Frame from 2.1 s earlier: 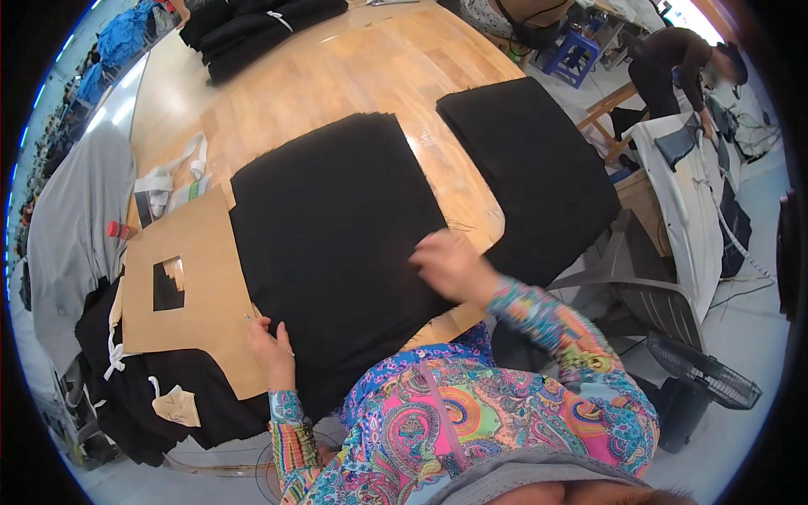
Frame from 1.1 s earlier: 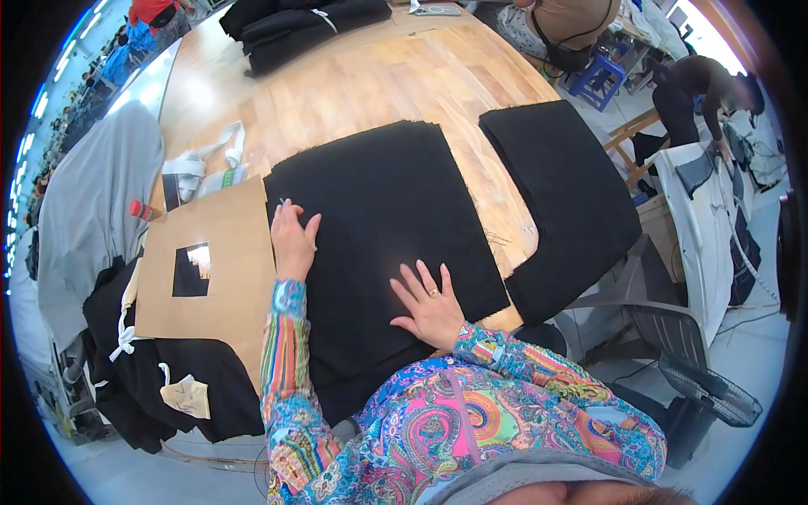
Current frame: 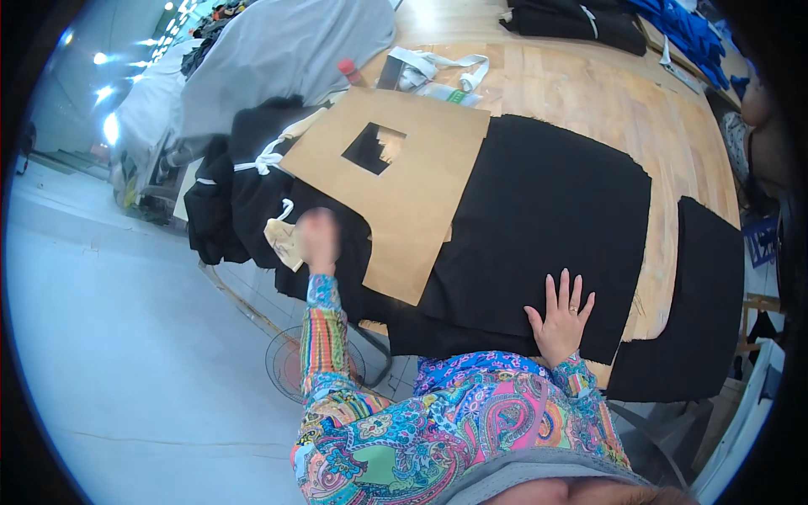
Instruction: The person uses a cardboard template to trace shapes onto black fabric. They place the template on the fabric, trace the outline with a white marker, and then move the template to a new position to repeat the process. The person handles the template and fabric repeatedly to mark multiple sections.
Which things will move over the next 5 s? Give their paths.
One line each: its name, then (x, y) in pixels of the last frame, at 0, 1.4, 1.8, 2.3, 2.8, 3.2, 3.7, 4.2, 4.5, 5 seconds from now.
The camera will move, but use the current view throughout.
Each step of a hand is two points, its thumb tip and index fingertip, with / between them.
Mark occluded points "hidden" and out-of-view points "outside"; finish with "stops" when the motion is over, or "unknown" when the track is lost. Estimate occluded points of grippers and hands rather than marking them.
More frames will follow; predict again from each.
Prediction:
brown cardboard template: (401, 179) (543, 248) (542, 274) (547, 272) (546, 270) (540, 273) (541, 271) (561, 266) (551, 260) (544, 255)
thin white marking pen: hidden (438, 184) (445, 209) (446, 206) (447, 204) (574, 155) (594, 180) (590, 176) (588, 170) (587, 167)
left hand: (327, 210)/(323, 217) (449, 189)/(439, 185) (465, 212)/(456, 205) (466, 209)/(457, 203) (465, 204)/(458, 198) (573, 169)/(577, 165) (604, 167)/(613, 160) (599, 164)/(611, 156) stops
right hand: (531, 308)/(554, 278) (631, 199)/(622, 190) (611, 194)/(612, 177) (615, 188)/(611, 170) (611, 187)/(610, 179) (610, 187)/(610, 177) (607, 185)/(606, 170) (603, 333)/(605, 318) (582, 344)/(583, 330) (570, 343)/(566, 332)

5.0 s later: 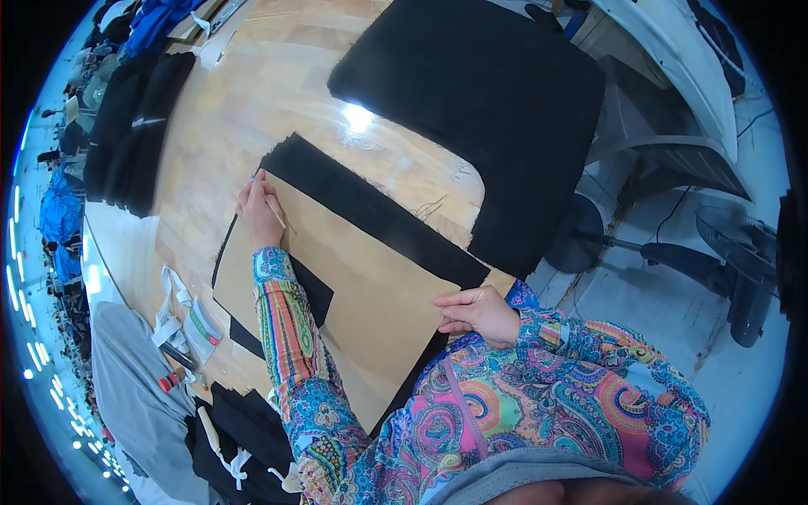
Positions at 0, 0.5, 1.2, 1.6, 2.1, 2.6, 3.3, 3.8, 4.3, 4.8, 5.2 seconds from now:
left hand: (267, 192)/(263, 172) (267, 191)/(264, 172) (267, 190)/(262, 172) (267, 192)/(263, 172) (271, 190)/(267, 172) (270, 193)/(267, 180) (269, 194)/(269, 192) stops
right hand: (445, 310)/(433, 304) (443, 308)/(434, 302) (452, 296)/(441, 285) stops

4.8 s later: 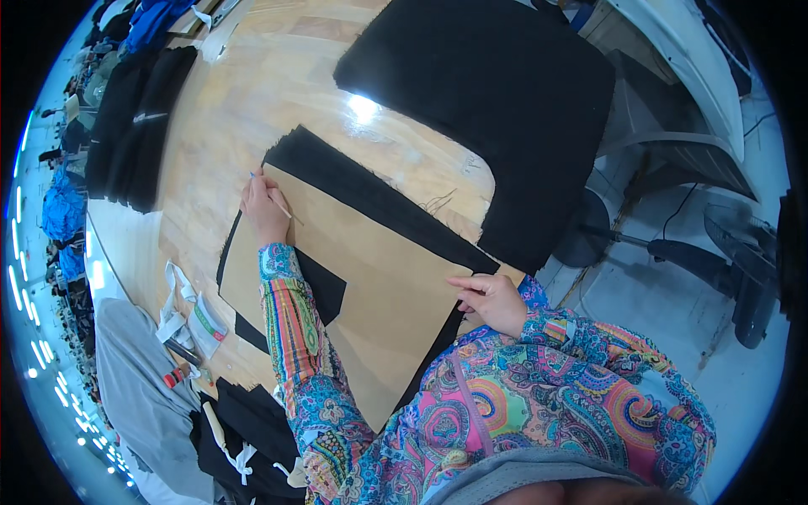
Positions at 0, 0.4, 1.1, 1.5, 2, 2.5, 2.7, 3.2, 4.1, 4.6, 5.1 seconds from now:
thin white marking pen: (278, 199) (279, 198) (286, 196) (292, 193) (291, 190) (291, 189) (287, 192) (271, 265) (274, 258) (279, 253) (255, 303)
left hand: (270, 187)/(271, 183) (271, 186)/(272, 182) (276, 182)/(273, 177) (280, 179)/(275, 172) (278, 177)/(275, 173) (278, 177)/(276, 175) (276, 175)/(273, 171) (282, 249)/(285, 240) (286, 248)/(285, 248) (290, 244)/(290, 246) (266, 288)/(263, 289)
right hand: (462, 294)/(449, 280) (465, 290)/(452, 279) (461, 287)/(457, 281) (407, 276)/(385, 268) (404, 275)/(370, 270) (378, 251)/(347, 239) (374, 246)/(339, 233) (351, 243)/(318, 230) stops

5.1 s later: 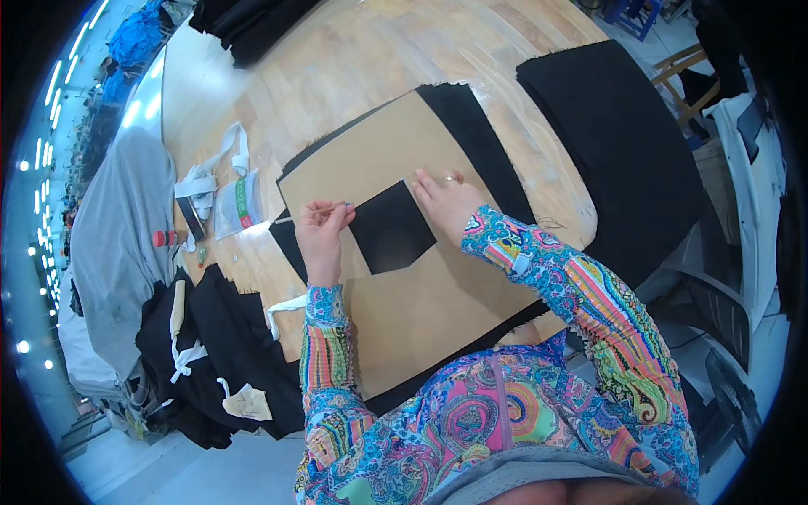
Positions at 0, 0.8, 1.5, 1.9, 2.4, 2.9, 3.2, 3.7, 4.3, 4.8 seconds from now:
thin white marking pen: (318, 211) (324, 218) (318, 222) (323, 227) (348, 274) (381, 275) (384, 273) (383, 275) (360, 279) (416, 252)
left hand: (340, 204)/(335, 202) (337, 214)/(331, 216) (336, 217)/(330, 218) (341, 224)/(334, 225) (366, 270)/(359, 269) (395, 271)/(389, 270) (401, 269)/(395, 268) (396, 271)/(391, 271) (378, 272)/(372, 271) (428, 247)/(424, 245)

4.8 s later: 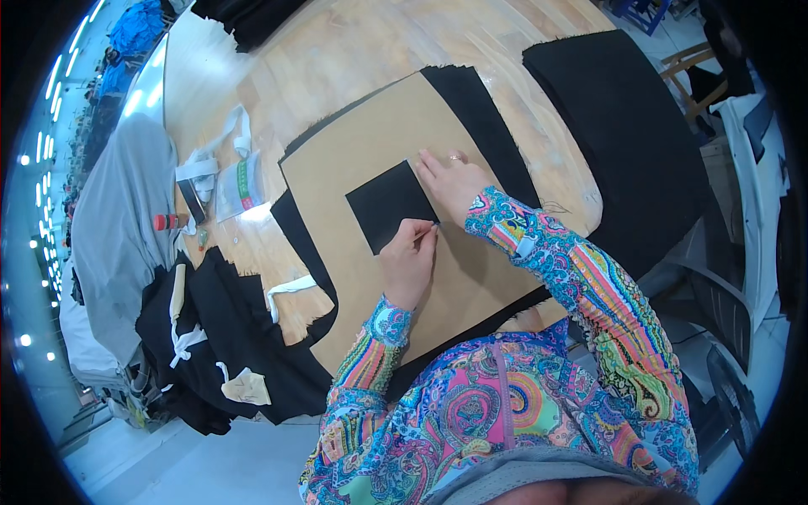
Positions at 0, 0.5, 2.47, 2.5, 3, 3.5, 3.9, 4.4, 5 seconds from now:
brown cardboard template: (444, 242) (444, 242) (444, 242) (444, 242) (444, 242) (444, 242) (444, 242) (433, 241) (319, 171)
thin white marking pen: (419, 234) (414, 242) (417, 210) (421, 216) (418, 223) (420, 231) (374, 269) (329, 307) (249, 342)
left hand: (431, 228)/(427, 227) (422, 238)/(418, 236) (423, 202)/(418, 201) (427, 209)/(422, 209) (427, 219)/(421, 217) (428, 227)/(423, 226) (335, 275)/(331, 276) (330, 285)/(327, 280) (235, 312)/(235, 304)
right hand: (446, 191)/(422, 161) (446, 192)/(422, 161) (442, 194)/(420, 161) (442, 194)/(420, 161) (443, 193)/(419, 161) (442, 194)/(420, 162) (475, 216)/(448, 169) (500, 206)/(498, 177) (439, 80)/(419, 46)

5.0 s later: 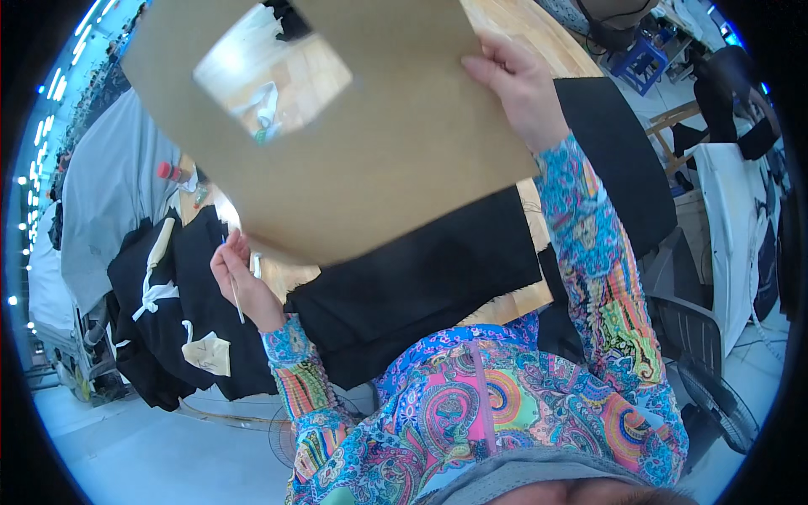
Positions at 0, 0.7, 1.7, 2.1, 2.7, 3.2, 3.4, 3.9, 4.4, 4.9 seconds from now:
brown cardboard template: (347, 133) (263, 182) (253, 228) stops
thin white marking pen: (234, 284) hidden (350, 255) (412, 176) (612, 146) (604, 264) (606, 272) (419, 196) (307, 320) (310, 325)
black fabric panel: (423, 271) (446, 219) (473, 237) (636, 208) (652, 109) (604, 170) stops
left hand: (229, 248)/(230, 243) (186, 255)/(182, 258) (390, 272)/(365, 267) (432, 190)/(424, 190) (604, 174)/(615, 170) (594, 274)/(601, 272) (598, 284)/(603, 282) (443, 215)/(439, 208) (312, 308)/(304, 306) (311, 317)/(306, 313)
right hand: (464, 70)/(456, 47) (450, 151)/(448, 136) (559, 225)/(549, 189) (708, 150)/(701, 104) (709, 114)/(704, 92) (665, 206)/(668, 192) (667, 205)/(669, 196) (592, 175)/(596, 164) (509, 257)/(509, 248) (449, 293)/(446, 267)

